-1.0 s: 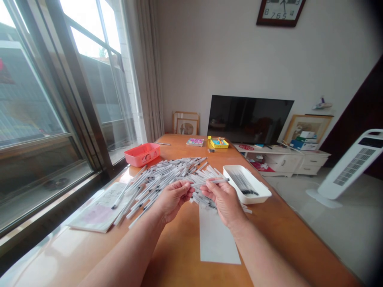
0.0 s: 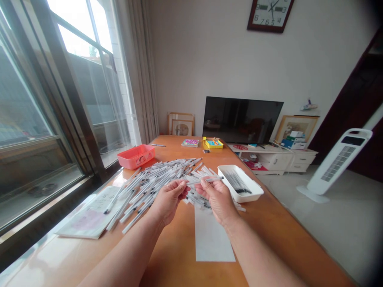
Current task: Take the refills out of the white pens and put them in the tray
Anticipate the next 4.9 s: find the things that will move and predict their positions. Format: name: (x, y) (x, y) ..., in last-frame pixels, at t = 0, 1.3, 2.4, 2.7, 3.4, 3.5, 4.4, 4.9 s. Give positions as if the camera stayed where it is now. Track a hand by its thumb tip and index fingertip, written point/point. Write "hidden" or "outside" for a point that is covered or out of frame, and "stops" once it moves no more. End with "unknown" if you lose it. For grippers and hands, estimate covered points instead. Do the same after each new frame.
left hand: (187, 183)/(188, 184) (185, 182)/(184, 182) (174, 192)/(176, 191) (178, 197)/(185, 191) (177, 198)/(183, 196) (177, 195)/(182, 193) (173, 192)/(177, 189) (177, 196)/(183, 195)
right hand: (203, 180)/(204, 179) (243, 183)/(240, 182) (213, 184)/(212, 186) unknown

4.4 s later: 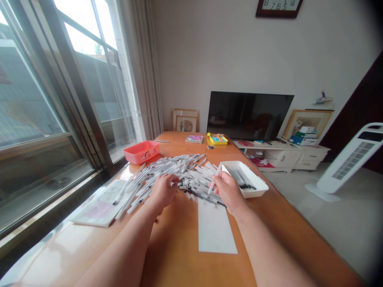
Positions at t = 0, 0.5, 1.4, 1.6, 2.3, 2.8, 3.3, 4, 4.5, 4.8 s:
left hand: (176, 186)/(180, 183) (180, 190)/(187, 189) (183, 188)/(187, 188) (184, 185)/(187, 185) (180, 177)/(183, 178) (183, 179)/(187, 180) (181, 180)/(184, 162) (183, 189)/(188, 187) (186, 198)/(193, 196) (180, 193)/(187, 192)
right hand: (213, 176)/(214, 183) (211, 177)/(214, 184) (210, 176)/(213, 183) (209, 177)/(212, 184) (214, 185)/(211, 182) (209, 189)/(206, 187) (204, 190)/(201, 186) (204, 183)/(203, 183) (208, 180)/(207, 183) (209, 179)/(208, 183)

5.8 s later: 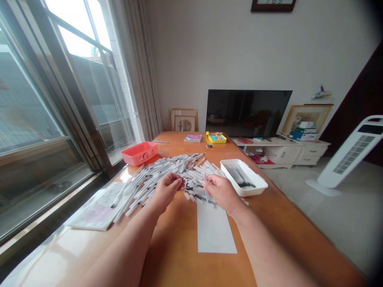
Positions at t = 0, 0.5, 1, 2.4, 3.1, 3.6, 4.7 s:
translucent white pen barrel: (205, 187) (196, 188) (192, 191) (192, 190) (192, 190) (191, 191) (190, 192)
thin pen refill: (190, 179) (185, 178) (187, 182) (186, 182) (186, 186) (185, 186) hidden
left hand: (183, 180)/(182, 182) (177, 173)/(176, 173) (181, 177)/(182, 174) (182, 179)/(181, 173) (181, 178)/(180, 184) (182, 178)/(180, 185) (181, 177)/(183, 180)
right hand: (204, 182)/(203, 186) (198, 190)/(200, 197) (196, 194)/(199, 202) (194, 194)/(192, 198) (193, 192)/(192, 199) (193, 194)/(194, 201) (193, 191)/(195, 204)

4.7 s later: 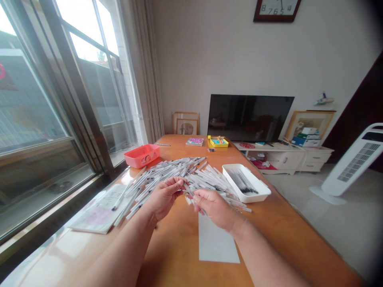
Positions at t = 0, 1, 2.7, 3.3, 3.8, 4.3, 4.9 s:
translucent white pen barrel: (193, 197) (193, 197) (207, 189) stops
left hand: (183, 181)/(186, 184) (181, 178)/(186, 183) (174, 185)/(173, 184) (179, 195)/(181, 193) (167, 191)/(172, 190) (174, 195)/(177, 194) (176, 196)/(178, 194)
right hand: (195, 196)/(197, 209) (193, 197)/(195, 207) (206, 183)/(206, 187) (207, 182)/(208, 187) stops

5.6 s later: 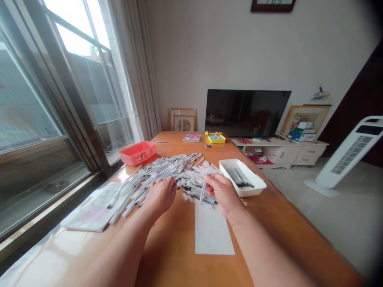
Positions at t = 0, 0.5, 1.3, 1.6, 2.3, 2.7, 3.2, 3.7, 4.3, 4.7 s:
translucent white pen barrel: (205, 183) (208, 175) (206, 177) (204, 178) (202, 179) (200, 176) (202, 175) (242, 163) hidden hidden
left hand: (173, 188)/(175, 189) (173, 179)/(175, 179) (185, 180)/(187, 187) (186, 181)/(187, 187) (185, 181)/(186, 188) (184, 179)/(184, 187) (182, 177)/(186, 181) (184, 178)/(184, 178) (182, 179)/(182, 179) (175, 174)/(174, 175)
right hand: (204, 176)/(206, 181) (206, 174)/(209, 177) (205, 175)/(206, 174) (205, 173)/(203, 175) (201, 176)/(201, 177) (207, 172)/(204, 173) (220, 167)/(218, 168) (249, 167)/(250, 166) (241, 177)/(239, 176) (239, 171)/(238, 169)

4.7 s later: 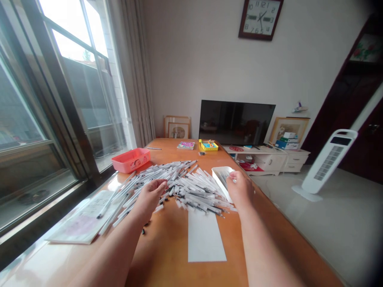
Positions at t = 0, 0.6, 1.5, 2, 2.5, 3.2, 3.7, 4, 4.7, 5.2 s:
translucent white pen barrel: hidden hidden hidden (205, 196) (205, 196) (201, 194) (196, 200) (194, 202) (192, 203) (191, 200)
thin pen refill: hidden hidden hidden hidden hidden (168, 187) (167, 187) (170, 189) (172, 192) (176, 191)
left hand: (170, 182)/(169, 183) (172, 195)/(177, 193) (168, 194)/(173, 191) (169, 197)/(176, 193) (171, 199)/(175, 198) (161, 181)/(159, 183) (158, 179)/(157, 182) (162, 180)/(160, 183) (166, 182)/(164, 184) (168, 192)/(170, 189)
right hand: (230, 178)/(230, 176) (206, 196)/(206, 197) (204, 194)/(206, 195) (205, 191)/(203, 188) (203, 191)/(202, 188) (201, 195)/(198, 191) (196, 207)/(192, 203) (195, 208)/(191, 205) (194, 209)/(188, 206) (193, 204)/(189, 202)

